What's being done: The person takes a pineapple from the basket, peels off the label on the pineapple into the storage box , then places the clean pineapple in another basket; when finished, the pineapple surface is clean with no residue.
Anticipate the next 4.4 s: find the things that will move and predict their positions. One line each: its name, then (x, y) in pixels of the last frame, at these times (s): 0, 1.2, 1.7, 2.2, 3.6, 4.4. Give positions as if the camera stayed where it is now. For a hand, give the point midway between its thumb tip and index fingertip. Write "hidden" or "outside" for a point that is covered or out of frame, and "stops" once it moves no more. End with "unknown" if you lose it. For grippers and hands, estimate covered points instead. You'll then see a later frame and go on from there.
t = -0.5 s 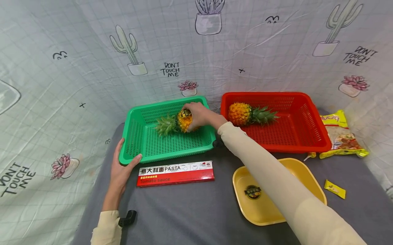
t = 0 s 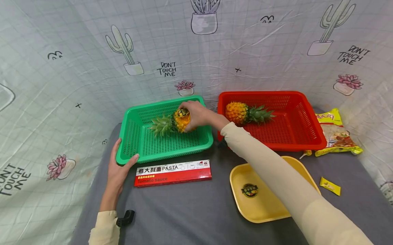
small pineapple with green crown: (176, 122) (168, 128) (168, 140) (172, 153) (187, 186) (188, 195)
round black and gold label: (183, 112) (177, 117) (178, 129) (184, 142) (198, 173) (198, 182)
right hand: (180, 120) (172, 128) (174, 139) (178, 152) (194, 185) (194, 194)

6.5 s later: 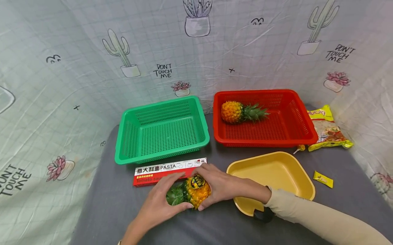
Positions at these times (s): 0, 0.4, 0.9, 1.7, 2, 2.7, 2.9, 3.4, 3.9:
round black and gold label: (197, 182) (197, 182) (197, 182) (197, 184) (197, 184) (197, 185) (198, 185) (200, 185) (211, 174)
right hand: (193, 194) (195, 193) (197, 193) (194, 179) (195, 178) (195, 181) (195, 180) (202, 179) (213, 169)

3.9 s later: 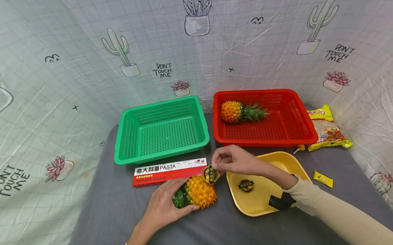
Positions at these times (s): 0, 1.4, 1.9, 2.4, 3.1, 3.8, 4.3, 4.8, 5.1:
round black and gold label: (211, 174) (255, 183) (260, 186) stops
left hand: (192, 194) (192, 193) (192, 194) (192, 193) (192, 193) (191, 193) (192, 193) (192, 195) (185, 187)
right hand: (213, 169) (255, 175) (257, 178) (247, 176) (197, 174) (189, 185) (192, 188) (192, 192) (192, 192)

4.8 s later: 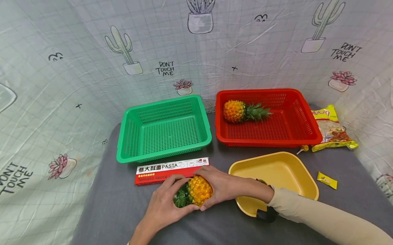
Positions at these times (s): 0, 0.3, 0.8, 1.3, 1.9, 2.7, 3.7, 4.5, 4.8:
small pineapple with green crown: (192, 192) (190, 193) (189, 195) (189, 196) (189, 196) (187, 196) (203, 167) (249, 121) (258, 117)
left hand: (194, 195) (187, 187) (137, 152) (125, 147) stops
right hand: (194, 192) (194, 192) (193, 194) (193, 195) (193, 195) (193, 193) (207, 165) (253, 121) (262, 118)

